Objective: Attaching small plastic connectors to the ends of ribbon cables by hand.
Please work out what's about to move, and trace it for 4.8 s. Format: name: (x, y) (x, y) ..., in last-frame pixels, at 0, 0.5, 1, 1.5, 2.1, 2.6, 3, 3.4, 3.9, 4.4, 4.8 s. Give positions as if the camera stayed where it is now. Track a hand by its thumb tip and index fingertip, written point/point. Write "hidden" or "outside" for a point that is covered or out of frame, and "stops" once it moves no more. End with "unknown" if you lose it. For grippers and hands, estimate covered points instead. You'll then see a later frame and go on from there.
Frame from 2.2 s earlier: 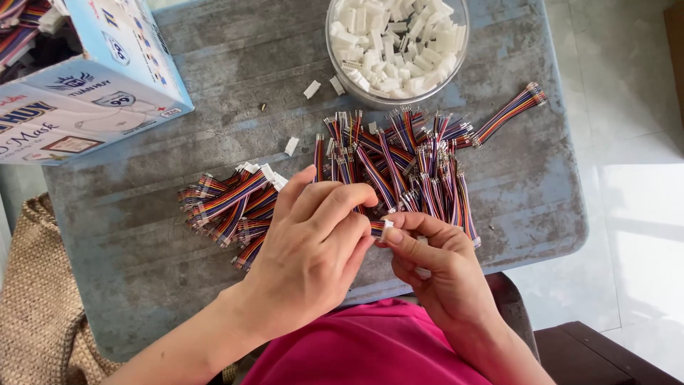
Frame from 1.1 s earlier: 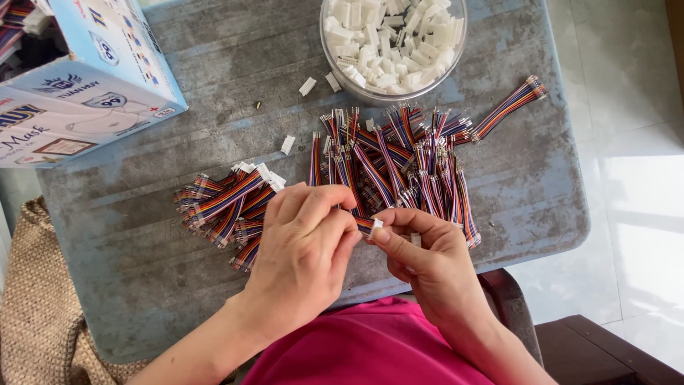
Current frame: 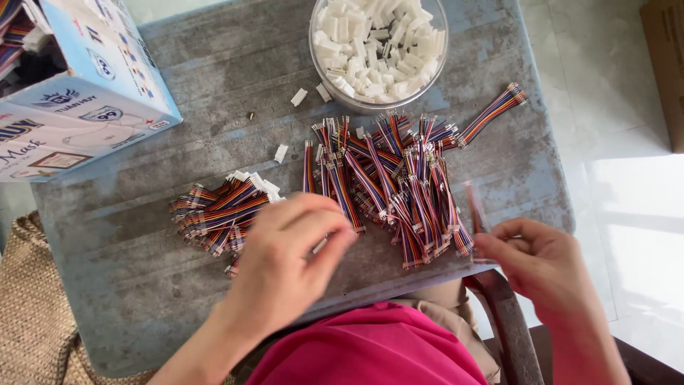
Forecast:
multicolored ribbon cable: (476, 219) (395, 219) (376, 225) (379, 283) (362, 244) (364, 247) (366, 261) (368, 260) (368, 258) (372, 256) (372, 249)
small white plastic connector: hidden hidden hidden hidden (406, 214) (398, 234) (391, 252) (389, 255) (388, 255) (390, 255) (391, 249)
small white plastic connector: hidden hidden hidden hidden (393, 215) (378, 279) stops
left hand: (352, 232)/(346, 233) (421, 246)/(433, 229) (378, 206)/(402, 194) (407, 268)/(399, 285) (379, 246)/(393, 243) (374, 256)/(384, 262) (374, 274)/(374, 287) (373, 270)/(372, 285) (373, 271)/(360, 286) (377, 265)/(361, 279) (378, 260)/(360, 276)
right hand: (478, 238)/(487, 252) (417, 250)/(415, 268) (397, 265)/(407, 286) (404, 235)/(392, 237) (405, 220)/(393, 210) (397, 248)/(389, 237) (399, 263)/(390, 251) (397, 264)/(386, 248) (395, 260)/(387, 251) (393, 262)/(394, 255) (393, 255)/(394, 246)

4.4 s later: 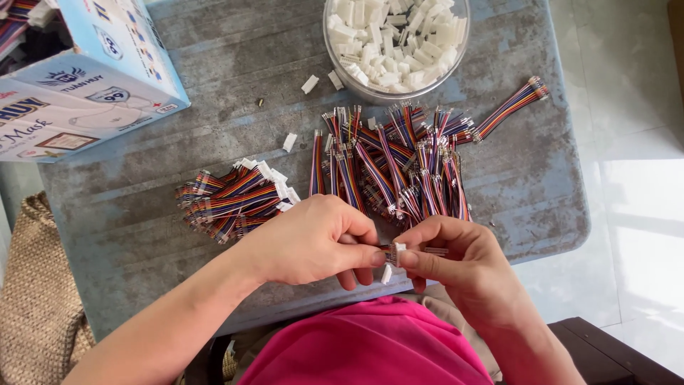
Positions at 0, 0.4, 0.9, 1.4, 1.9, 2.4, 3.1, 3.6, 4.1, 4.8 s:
multicolored ribbon cable: (236, 199) (236, 199) (236, 199) (236, 199) (236, 199) (224, 141) (216, 152) stops
multicolored ribbon cable: (381, 253) (381, 246) (377, 244) (372, 238) (369, 238) (263, 200) stops
multicolored ribbon cable: hidden hidden hidden hidden hidden (456, 204) (456, 200) (411, 212) (397, 227) (391, 264)
small white plastic connector: (399, 252) (399, 246) (391, 242) (386, 236) (381, 236) (291, 179) stops
left hand: (385, 262)/(368, 275) (386, 257)/(367, 272) (379, 255)/(356, 269) (374, 249)/(356, 272) (370, 241)/(344, 265) (291, 197)/(294, 171) (436, 232)/(435, 235) (417, 209)/(436, 205) (407, 207)/(429, 199) (420, 249)/(423, 266)
right hand: (401, 259)/(402, 252) (401, 252)/(402, 243) (389, 251)/(388, 241) (384, 244)/(385, 234) (378, 243)/(376, 237) (447, 229)/(466, 225) (469, 246)/(430, 246) (416, 256)/(437, 296) (420, 265)/(404, 264) (426, 216)/(402, 222)

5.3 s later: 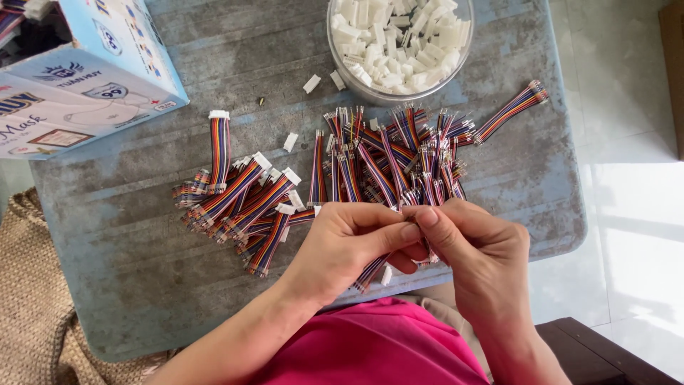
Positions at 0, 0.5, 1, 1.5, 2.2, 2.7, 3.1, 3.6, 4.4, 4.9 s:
multicolored ribbon cable: (385, 255) (398, 226) (389, 242) (389, 263) (388, 255) (388, 256) (385, 254) (387, 255) (386, 248) (384, 244)
small white plastic connector: hidden hidden (418, 221) (408, 252) (405, 251) (408, 255) (404, 253) (405, 252) (402, 242) (397, 236)
left hand: (416, 231)/(426, 236) (410, 227)/(416, 241) (397, 251)/(399, 262) (393, 272)/(388, 290) (385, 266)/(374, 283) (391, 264)/(374, 279) (387, 264)/(370, 281) (389, 264)/(375, 279) (390, 257)/(377, 278) (387, 249)/(374, 268)
right hand: (422, 213)/(405, 212) (428, 204)/(404, 204) (420, 230)/(403, 210) (415, 257)/(405, 248) (414, 260)/(402, 243) (417, 264)/(406, 248) (410, 260)/(403, 248) (412, 261)/(403, 247) (403, 250)/(403, 242) (397, 246)/(395, 239)

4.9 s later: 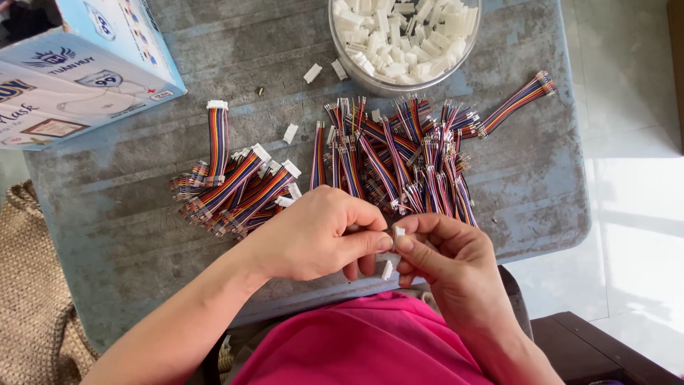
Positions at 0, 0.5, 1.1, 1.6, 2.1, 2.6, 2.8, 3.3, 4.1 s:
multicolored ribbon cable: (260, 197) (260, 197) (260, 197) (260, 197) (260, 197) (236, 152) (231, 182) stops
multicolored ribbon cable: (387, 240) (378, 243) (376, 241) (366, 229) (369, 230) (297, 194) (289, 193) stops
multicolored ribbon cable: (464, 201) (464, 201) (464, 201) (464, 201) (464, 201) (474, 214) (490, 231) (426, 217) (404, 275)
small white plastic connector: (291, 169) (291, 169) (291, 169) (291, 169) (291, 169) (237, 142) (230, 140) stops
small white plastic connector: (400, 232) (389, 243) (386, 242) (396, 226) (390, 228) (327, 169) (322, 166) stops
left hand: (390, 246)/(376, 265) (375, 248)/(348, 271) (378, 243)/(347, 263) (379, 238)/(363, 238) (379, 239)/(361, 243) (320, 193)/(318, 174) (370, 217)/(367, 215) (432, 250)/(448, 228) (434, 264)/(418, 285)
right hand: (399, 242)/(398, 235) (385, 251)/(385, 243) (382, 250)/(384, 242) (399, 234)/(398, 227) (392, 234)/(389, 227) (471, 248)/(492, 245) (487, 261)/(504, 274) (420, 254)/(417, 272) (432, 225)/(421, 239)

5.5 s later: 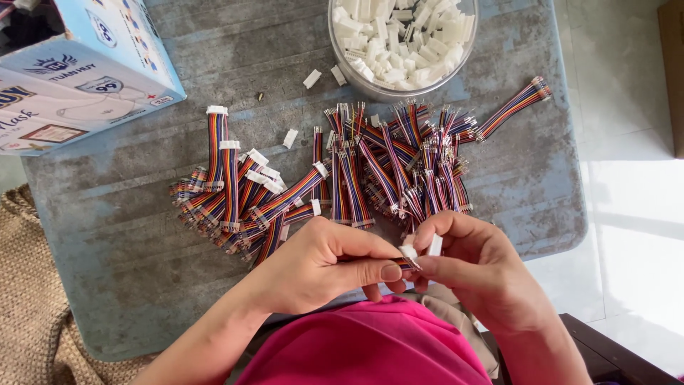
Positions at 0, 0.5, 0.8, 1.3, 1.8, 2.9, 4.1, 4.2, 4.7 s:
multicolored ribbon cable: (390, 263) (384, 263) (383, 260) (387, 265) (385, 262) (383, 262) (381, 258) (380, 259) (380, 253)
small white plastic connector: (408, 251) (398, 253) (400, 250) (408, 257) (404, 259) (400, 258) (397, 256) (395, 256) (393, 251)
small white plastic connector: (435, 246) (428, 255) (423, 248) (432, 250) hidden (430, 255) (429, 260) (428, 261) (424, 255)
left hand: (395, 276)/(410, 277) (390, 278)/(402, 277) (393, 277)/(397, 282) (389, 279)/(386, 293) (388, 272)/(381, 290) (387, 276)/(378, 285) (382, 267)/(367, 285) (380, 267)/(363, 286) (376, 257)/(362, 275)
right hand: (419, 264)/(417, 253) (410, 279)/(397, 245) (410, 273)/(397, 246) (416, 267)/(405, 249) (412, 270)/(399, 249) (409, 264)/(401, 252) (394, 262)/(393, 256) stops

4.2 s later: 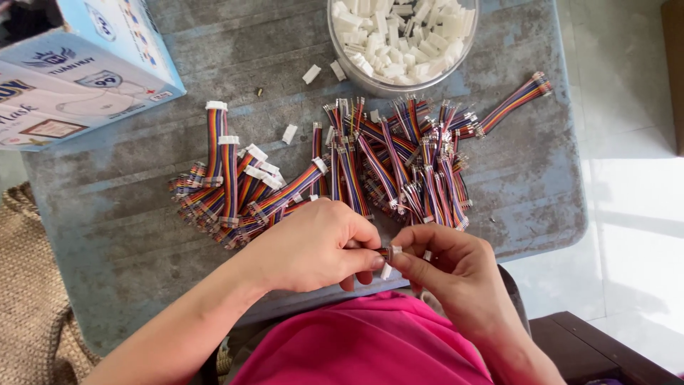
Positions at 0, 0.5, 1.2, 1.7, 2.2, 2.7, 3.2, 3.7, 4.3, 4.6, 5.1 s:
multicolored ribbon cable: (379, 252) (379, 247) (374, 252) (374, 254) (377, 250) (352, 268) (370, 252) (375, 252) (379, 250) (376, 245) (376, 244)
left hand: (380, 261)/(363, 280) (376, 252)/(362, 269) (375, 246)/(372, 266) (373, 238)/(336, 257) (371, 243)/(348, 262) (363, 230)/(351, 256) (378, 234)/(358, 256) (381, 240)/(356, 259) (384, 244)/(364, 271) (377, 250)/(336, 258) (380, 255)/(358, 272)
right hand: (393, 257)/(392, 252) (391, 253)/(390, 247) (392, 251)/(390, 243) (388, 255)/(387, 248) (395, 247)/(390, 241) (404, 247)/(400, 238) (405, 246)/(400, 239) (404, 249)/(398, 241) (390, 250)/(390, 243) (388, 249)/(387, 242) (387, 247)/(385, 241)

